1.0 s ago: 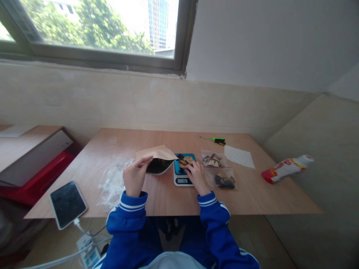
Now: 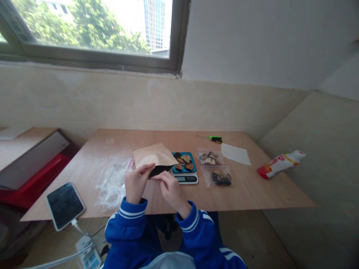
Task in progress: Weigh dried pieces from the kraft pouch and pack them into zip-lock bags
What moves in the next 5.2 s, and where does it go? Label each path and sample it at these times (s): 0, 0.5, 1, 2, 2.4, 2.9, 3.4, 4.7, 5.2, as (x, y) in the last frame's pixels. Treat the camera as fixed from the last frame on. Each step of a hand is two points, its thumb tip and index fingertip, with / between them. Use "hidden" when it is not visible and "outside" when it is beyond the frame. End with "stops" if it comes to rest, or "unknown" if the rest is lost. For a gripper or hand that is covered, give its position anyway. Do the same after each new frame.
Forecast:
clear zip-lock bag with red seal: hidden hidden (123, 178) (153, 169) (151, 174) (126, 178) (143, 177) (158, 170) (159, 170)
left hand: (153, 167)/(154, 165) (152, 170)/(154, 171) (131, 185)/(129, 181) (161, 176)/(163, 174) (150, 174)/(149, 176) (125, 175)/(123, 180) (139, 176)/(138, 169) (149, 162)/(147, 168) (152, 163)/(150, 169)
right hand: (163, 180)/(151, 179) (165, 188)/(154, 191) (170, 189)/(159, 190) (164, 170)/(162, 171) (164, 171)/(161, 173) (161, 173)/(156, 164) (157, 168)/(153, 165) (179, 169)/(182, 155) (188, 165)/(184, 161)

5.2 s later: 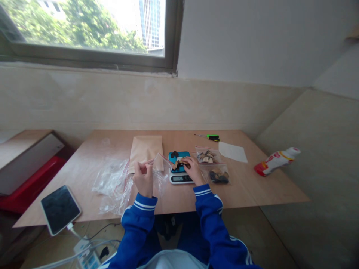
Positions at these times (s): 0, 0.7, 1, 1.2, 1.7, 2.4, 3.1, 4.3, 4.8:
clear zip-lock bag with red seal: (155, 171) (160, 172) (160, 173) (158, 172) (157, 171) (157, 173) (156, 176) (161, 182) (167, 169)
handful of tan dried slices: (181, 164) (171, 157) (167, 163) (161, 171) (158, 170) (158, 172) (156, 174) (161, 185) (165, 168)
dark brown dried slices: (174, 154) (174, 154) (174, 154) (174, 154) (174, 154) (169, 162) (164, 172) hidden hidden
left hand: (149, 164)/(147, 170) (154, 165)/(152, 170) (156, 165)/(154, 171) (152, 165)/(150, 171) (147, 166)/(145, 171) (150, 165)/(148, 172) (141, 167)/(139, 173) (151, 167)/(148, 173) (145, 166)/(159, 164)
right hand: (185, 165)/(181, 160) (174, 158)/(171, 156) (160, 165)/(162, 161) (162, 161)/(161, 158) (172, 169)/(171, 160) (174, 162)/(166, 156) (173, 158)/(171, 155) (173, 171)/(166, 161) (185, 158)/(184, 159)

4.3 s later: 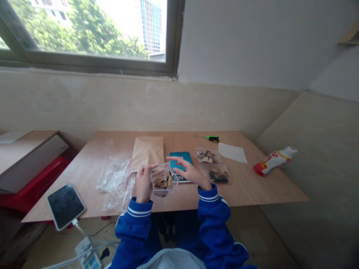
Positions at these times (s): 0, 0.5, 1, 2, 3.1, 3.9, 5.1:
clear zip-lock bag with red seal: (162, 179) (169, 166) (165, 170) (169, 177) stops
handful of tan dried slices: (163, 182) (167, 165) (162, 173) (170, 182) (172, 181) (172, 179) (172, 178)
left hand: (153, 165)/(150, 170) (147, 163)/(161, 162) (144, 164)/(148, 163) (149, 167)/(149, 169) (146, 165)/(148, 167) (147, 164)/(148, 167) (151, 166)/(149, 166)
right hand: (174, 168)/(168, 159) (185, 157)/(185, 157) (181, 164)/(180, 164) (190, 163)/(189, 165) (194, 163)/(191, 166) (195, 163)/(190, 166) (189, 164)/(187, 165)

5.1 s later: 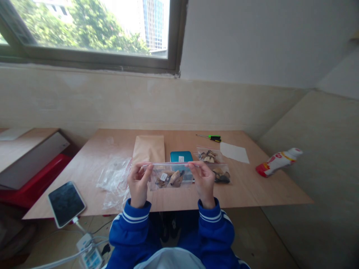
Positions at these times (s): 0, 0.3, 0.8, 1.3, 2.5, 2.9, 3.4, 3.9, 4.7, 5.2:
handful of tan dried slices: (172, 179) (168, 180) (169, 180) (171, 179) (169, 183) (169, 183) (170, 182) (168, 182) stops
left hand: (152, 166)/(149, 166) (153, 165)/(152, 166) (153, 165)/(151, 166) (158, 168)/(158, 166) (167, 173)/(166, 171) (167, 173)/(168, 172) (168, 173)/(170, 173) (164, 171)/(164, 169) (162, 169)/(162, 169) (167, 172)/(166, 172)
right hand: (190, 165)/(188, 165) (184, 168)/(181, 166) (180, 170)/(180, 172) (181, 170)/(180, 171) (171, 173)/(170, 174) (171, 172)/(170, 173) (176, 169)/(172, 175) (169, 173)/(169, 174) (168, 172)/(168, 173) (171, 171)/(169, 174)

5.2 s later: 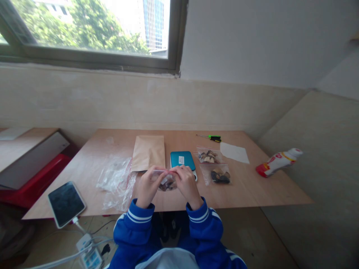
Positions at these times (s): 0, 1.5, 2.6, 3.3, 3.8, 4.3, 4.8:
kraft paper pouch: (149, 152) (149, 152) (155, 151) (154, 157) (153, 153) stops
clear zip-lock bag with red seal: (167, 180) (171, 182) (218, 175) stops
handful of tan dried slices: (167, 184) (172, 187) (219, 177) stops
right hand: (171, 171)/(169, 174) (184, 177)/(182, 178) (162, 164)/(152, 161) unknown

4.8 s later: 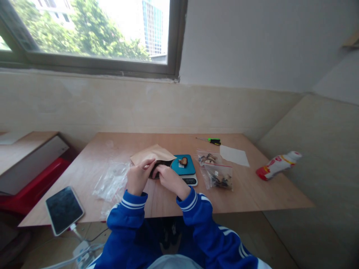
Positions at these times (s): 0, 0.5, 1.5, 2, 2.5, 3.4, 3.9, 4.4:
left hand: (154, 162)/(154, 160) (154, 171)/(154, 168) (148, 164)/(148, 162) (154, 170)/(154, 167) (153, 171)/(154, 167) (151, 166)/(150, 163) (154, 173)/(155, 170) (152, 171)/(152, 167)
right hand: (161, 173)/(153, 178) (151, 170)/(147, 166) (184, 167)/(185, 163) (158, 177)/(150, 175) (154, 177)/(152, 172) (171, 175)/(162, 176) unknown

